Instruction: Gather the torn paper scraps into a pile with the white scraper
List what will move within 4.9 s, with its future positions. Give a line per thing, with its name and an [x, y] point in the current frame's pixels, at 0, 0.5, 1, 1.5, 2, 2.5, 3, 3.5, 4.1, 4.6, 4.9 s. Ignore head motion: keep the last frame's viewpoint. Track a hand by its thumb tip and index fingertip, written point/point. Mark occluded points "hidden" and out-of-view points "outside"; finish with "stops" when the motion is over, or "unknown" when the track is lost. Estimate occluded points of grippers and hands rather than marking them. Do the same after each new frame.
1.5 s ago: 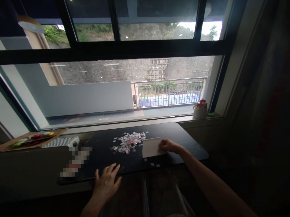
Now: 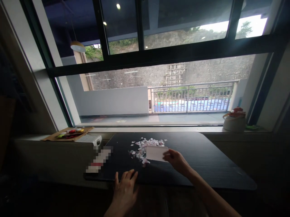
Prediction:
white plastic scraper: [157, 154] [160, 157] [164, 152] [162, 153] [163, 159] [165, 159] [173, 150] [174, 153] [172, 159] [176, 156] [166, 151]
right hand: [164, 157]/[163, 155] [167, 159]/[166, 158] [170, 156]/[169, 155] [170, 156]/[168, 155] [171, 162]/[170, 162] [173, 161]/[171, 161] [179, 154]/[177, 153] [181, 158]/[179, 157] [180, 163]/[180, 163] [184, 160]/[182, 160] [172, 154]/[170, 153]

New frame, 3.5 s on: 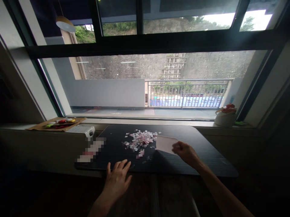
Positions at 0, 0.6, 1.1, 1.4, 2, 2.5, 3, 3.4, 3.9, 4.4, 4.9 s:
white plastic scraper: [167, 145] [165, 150] [169, 147] [160, 142] [159, 141] [172, 149] [167, 146] [171, 149] [168, 150] [167, 154] [158, 162]
left hand: [127, 176]/[131, 163] [128, 175]/[131, 163] [128, 175]/[131, 163] [127, 176]/[131, 163] [127, 175]/[131, 163] [127, 175]/[130, 163] [127, 176]/[130, 163] [127, 175]/[130, 163] [127, 176]/[130, 163] [124, 175]/[127, 164] [115, 176]/[119, 168]
right hand: [173, 149]/[172, 148] [172, 154]/[172, 154] [176, 151]/[175, 150] [166, 145]/[164, 145] [166, 145]/[163, 144] [180, 153]/[178, 153] [175, 150]/[173, 149] [180, 155]/[179, 154] [175, 154]/[174, 155] [172, 158]/[172, 159] [165, 166]/[165, 165]

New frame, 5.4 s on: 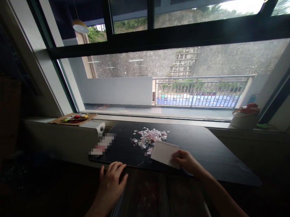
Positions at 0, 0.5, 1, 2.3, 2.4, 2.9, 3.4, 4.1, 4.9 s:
white plastic scraper: [165, 154] [159, 158] [165, 163] [200, 166] [200, 167] [201, 171] [185, 168] [182, 165] [161, 150]
left hand: [123, 173]/[126, 166] [123, 173]/[127, 166] [124, 174]/[128, 166] [126, 174]/[131, 166] [126, 174]/[131, 166] [126, 175]/[130, 166] [127, 175]/[132, 166] [127, 176]/[133, 166] [128, 177]/[134, 166]
right hand: [172, 158]/[172, 157] [167, 163]/[166, 161] [173, 164]/[173, 163] [210, 173]/[210, 173] [211, 175]/[211, 175] [213, 177]/[211, 176] [195, 174]/[195, 176] [191, 173]/[190, 175] [170, 155]/[170, 159]

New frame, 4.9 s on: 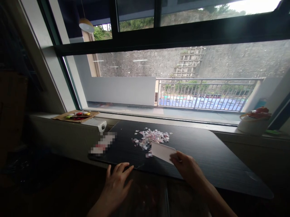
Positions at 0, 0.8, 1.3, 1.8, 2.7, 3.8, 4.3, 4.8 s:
white plastic scraper: [164, 153] [175, 160] [172, 163] [179, 165] [196, 164] [166, 152] [159, 152] [160, 149]
left hand: [128, 179]/[134, 167] [127, 180]/[133, 168] [127, 179]/[133, 167] [126, 177]/[131, 167] [125, 177]/[130, 167] [127, 180]/[134, 168] [138, 168]/[143, 162] [140, 167]/[145, 162]
right hand: [173, 158]/[173, 163] [185, 166]/[184, 167] [182, 170]/[180, 169] [190, 172]/[189, 172] [207, 171]/[207, 170] [173, 158]/[173, 160] [168, 156]/[168, 159] [169, 153]/[172, 157]

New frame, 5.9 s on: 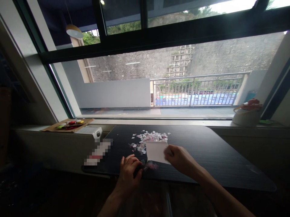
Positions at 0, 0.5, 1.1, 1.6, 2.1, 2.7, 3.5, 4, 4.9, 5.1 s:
white plastic scraper: [158, 152] [177, 151] [176, 151] [187, 153] [162, 158] [168, 155] [161, 164] [168, 162] [160, 166] [159, 167]
left hand: [139, 169]/[142, 165] [138, 169]/[142, 165] [146, 168]/[150, 164] [163, 172]/[163, 164] [134, 160]/[137, 159] [130, 160]/[133, 159] [129, 155]/[132, 154] [142, 179]/[146, 174] [135, 173]/[139, 169] [133, 173]/[137, 170]
right hand: [168, 155]/[170, 159] [186, 155]/[186, 157] [185, 155]/[184, 158] [198, 157]/[200, 162] [173, 162]/[174, 166] [178, 159]/[178, 162] [169, 168]/[168, 169] [177, 166]/[176, 167] [171, 170]/[171, 174] [170, 170]/[170, 174]

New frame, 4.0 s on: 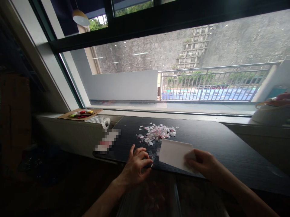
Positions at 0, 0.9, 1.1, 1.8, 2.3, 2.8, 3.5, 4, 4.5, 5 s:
white plastic scraper: [177, 156] [168, 159] [167, 159] [174, 159] [178, 160] [180, 160] [182, 153] [175, 158] [172, 156] [161, 144]
left hand: [149, 169]/[153, 165] [142, 163]/[146, 160] [140, 163]/[144, 160] [138, 160]/[142, 156] [138, 159]/[141, 155] [137, 159]/[141, 156] [138, 148]/[140, 144] [137, 145]/[138, 139] stops
right hand: [187, 160]/[185, 161] [179, 164]/[180, 167] [178, 164]/[178, 168] [185, 164]/[183, 166] [188, 165]/[186, 166] [191, 165]/[186, 164] [189, 159]/[189, 160] [184, 165]/[182, 163] [181, 161]/[178, 161] [171, 148]/[170, 148]

